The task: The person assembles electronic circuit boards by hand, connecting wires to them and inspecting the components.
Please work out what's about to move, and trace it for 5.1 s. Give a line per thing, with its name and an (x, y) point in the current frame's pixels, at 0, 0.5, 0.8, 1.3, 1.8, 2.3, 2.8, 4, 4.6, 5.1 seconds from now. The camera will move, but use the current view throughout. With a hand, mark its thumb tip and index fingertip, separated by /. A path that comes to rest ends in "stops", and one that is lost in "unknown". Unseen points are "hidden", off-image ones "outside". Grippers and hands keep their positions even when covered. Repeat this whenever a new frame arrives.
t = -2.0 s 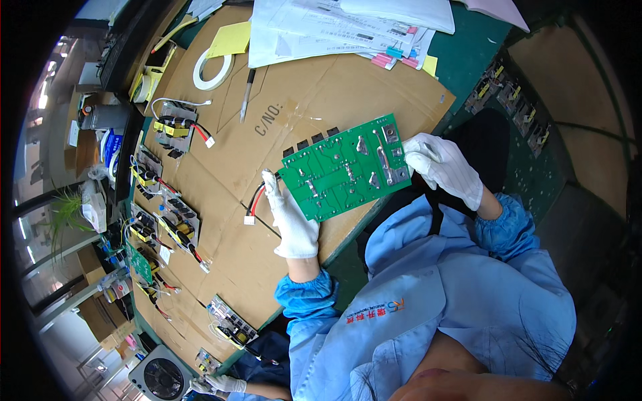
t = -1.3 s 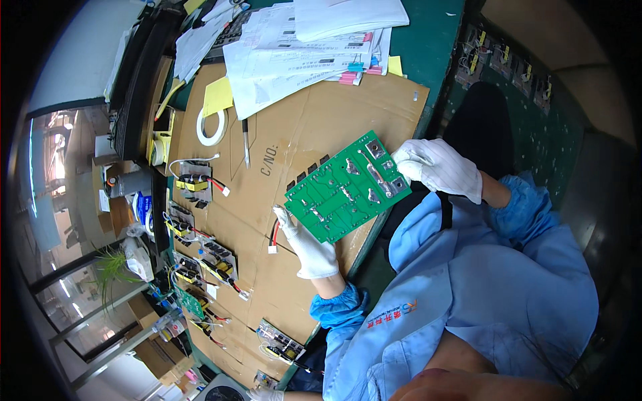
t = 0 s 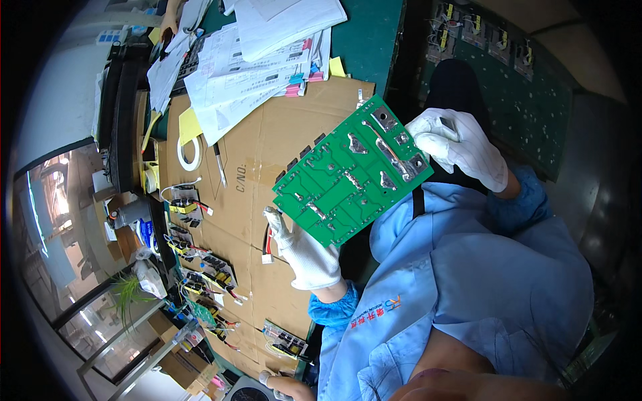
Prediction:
green circuit board with yellow transformers and wires: (354, 172) (354, 173) (352, 175) (354, 175) (355, 175) (356, 176) (359, 198) (372, 183) (380, 180) (400, 188)
small flat metal gauge: (446, 124) (446, 123) (446, 123) (447, 121) (448, 122) (450, 123) hidden (446, 104) (438, 97) hidden
left hand: (266, 219)/(288, 187) (264, 221)/(290, 186) (271, 226)/(292, 190) (268, 229)/(299, 189) (271, 225)/(303, 188) (273, 224)/(301, 188) (343, 230)/(310, 203) (353, 224)/(303, 209) (339, 225)/(303, 209) (380, 214)/(372, 193)
right hand: (418, 143)/(410, 141) (418, 143)/(409, 140) (418, 144)/(407, 141) (419, 141)/(408, 138) (423, 141)/(409, 137) (424, 142)/(410, 138) (411, 116)/(391, 143) (416, 119)/(383, 94) (416, 115)/(385, 100) (410, 128)/(395, 118)

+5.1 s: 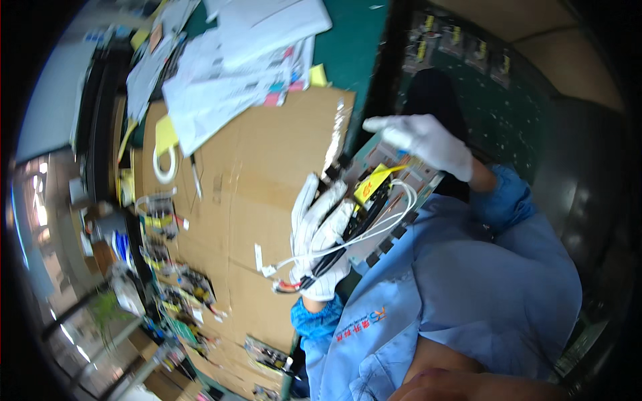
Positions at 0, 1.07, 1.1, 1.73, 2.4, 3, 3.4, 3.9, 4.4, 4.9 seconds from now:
green circuit board with yellow transformers and wires: (378, 198) (463, 103) (461, 103) (441, 71) (442, 74) (440, 77) (439, 73) hidden hidden hidden
green circuit board with yellow transformers and wires: (195, 286) (195, 286) (195, 286) (195, 286) (195, 286) (195, 286) (195, 286) (195, 286) (195, 286) (201, 300)
left hand: (360, 226)/(351, 205) (383, 91)/(387, 55) (375, 86)/(378, 50) (358, 86)/(344, 59) (354, 93)/(340, 65) (355, 90)/(341, 64) (357, 91)/(349, 60) (365, 90)/(340, 61) (202, 296)/(190, 318) (212, 304)/(211, 300)
right hand: (387, 138)/(372, 128) (471, 101)/(469, 100) (470, 99)/(470, 100) (440, 71)/(450, 72) (440, 71)/(450, 71) (436, 73)/(446, 72) (437, 71)/(450, 74) (447, 71)/(444, 67) (411, 2)/outside (388, 18)/(374, 10)

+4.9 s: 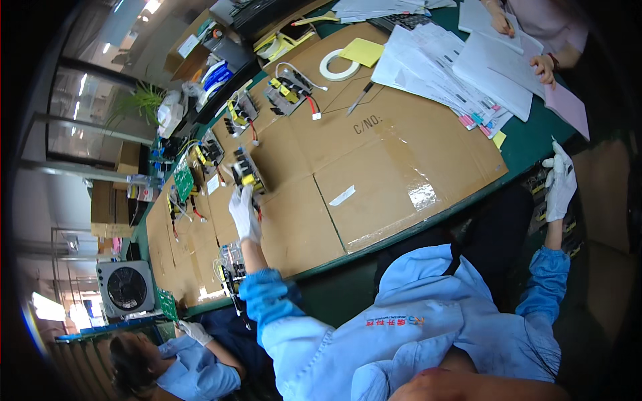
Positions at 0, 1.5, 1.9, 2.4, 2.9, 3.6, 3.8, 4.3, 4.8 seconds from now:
green circuit board with yellow transformers and wires: (248, 172) (434, 201) (434, 205) (436, 204) (430, 205) (436, 199) (437, 199) (443, 200) (434, 202)
left hand: (252, 185)/(252, 182) (374, 201)/(367, 210) (384, 191)/(374, 201) (402, 188)/(382, 189) (402, 182)/(380, 192) (398, 180)/(401, 164) (417, 184)/(424, 172) (410, 199)/(438, 168) (335, 181)/(331, 170)
right hand: (560, 156)/(556, 143) (470, 191)/(467, 191) (482, 185)/(476, 192) (466, 209)/(472, 191) (464, 222)/(465, 198) (462, 212)/(466, 189) (467, 208)/(469, 188) (458, 213)/(471, 188) (482, 206)/(485, 188)

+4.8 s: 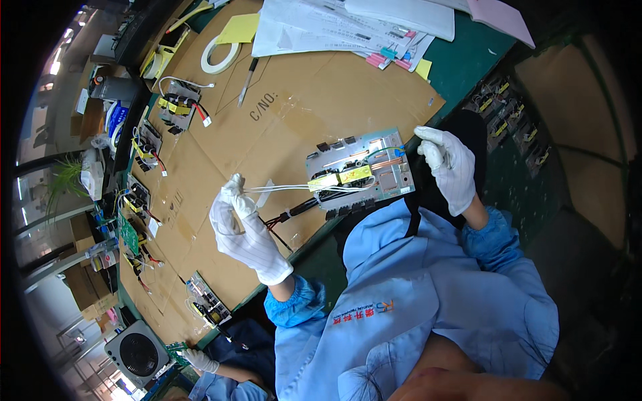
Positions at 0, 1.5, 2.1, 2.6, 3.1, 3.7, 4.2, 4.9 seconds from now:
small flat metal gauge: hidden hidden (428, 167) (427, 187) stops
left hand: (239, 195)/(233, 183) (257, 195)/(262, 190) (247, 177)/(243, 171) (309, 145)/(312, 138) (310, 146)/(313, 140) (329, 139)/(328, 137) (306, 158)/(333, 131) (337, 135)/(336, 134)
right hand: (425, 152)/(421, 132) (404, 182)/(407, 187) (415, 171)/(411, 187) (410, 166)/(413, 185) (410, 163)/(410, 181) stops

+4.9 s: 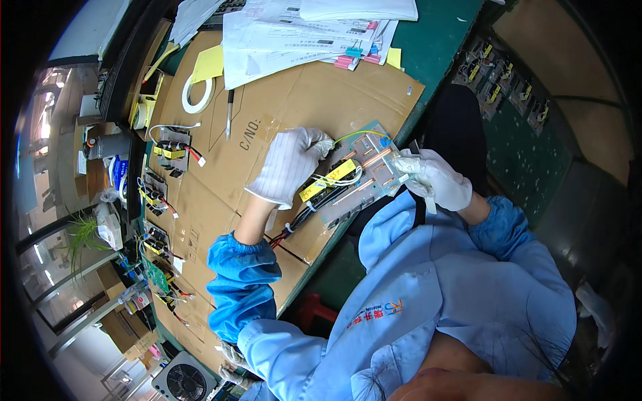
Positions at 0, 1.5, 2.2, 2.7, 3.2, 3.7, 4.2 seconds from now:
green circuit board with yellow transformers and wires: (353, 173) (349, 174) (350, 173) (352, 173) (352, 174) (352, 175) (339, 181)
small flat metal gauge: (423, 176) (423, 178) (417, 148) (415, 153) (417, 153) (418, 155) (409, 166)
left hand: (325, 146)/(325, 144) (292, 180)/(292, 172) (326, 233)/(316, 221) (315, 228)/(310, 219) (306, 226)/(303, 218) (307, 227)/(305, 220) (292, 229)/(289, 221)
right hand: (402, 162)/(405, 170) (400, 162)/(401, 171) (398, 161)/(400, 168) (400, 161)/(403, 175) (402, 156)/(400, 177) (405, 156)/(403, 178) (386, 180)/(388, 190)

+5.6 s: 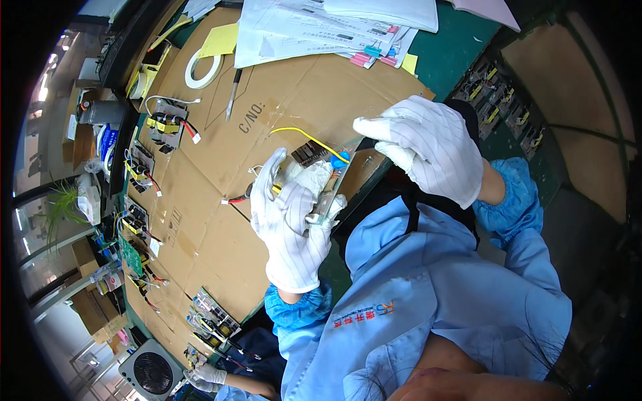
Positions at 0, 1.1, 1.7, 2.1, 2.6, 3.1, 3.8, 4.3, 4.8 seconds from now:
left hand: (337, 195)/(320, 172) (339, 201)/(314, 199) (342, 201)/(315, 193) (342, 203)/(326, 179) (344, 204)/(328, 180) (344, 206)/(327, 183) (340, 207)/(328, 179) stops
right hand: (386, 146)/(366, 127) (385, 161)/(355, 144) (387, 157)/(349, 142) (389, 162)/(353, 148) (392, 162)/(355, 147) (392, 162)/(355, 147) (393, 161)/(360, 147) (396, 165)/(362, 149) (394, 168)/(366, 152)

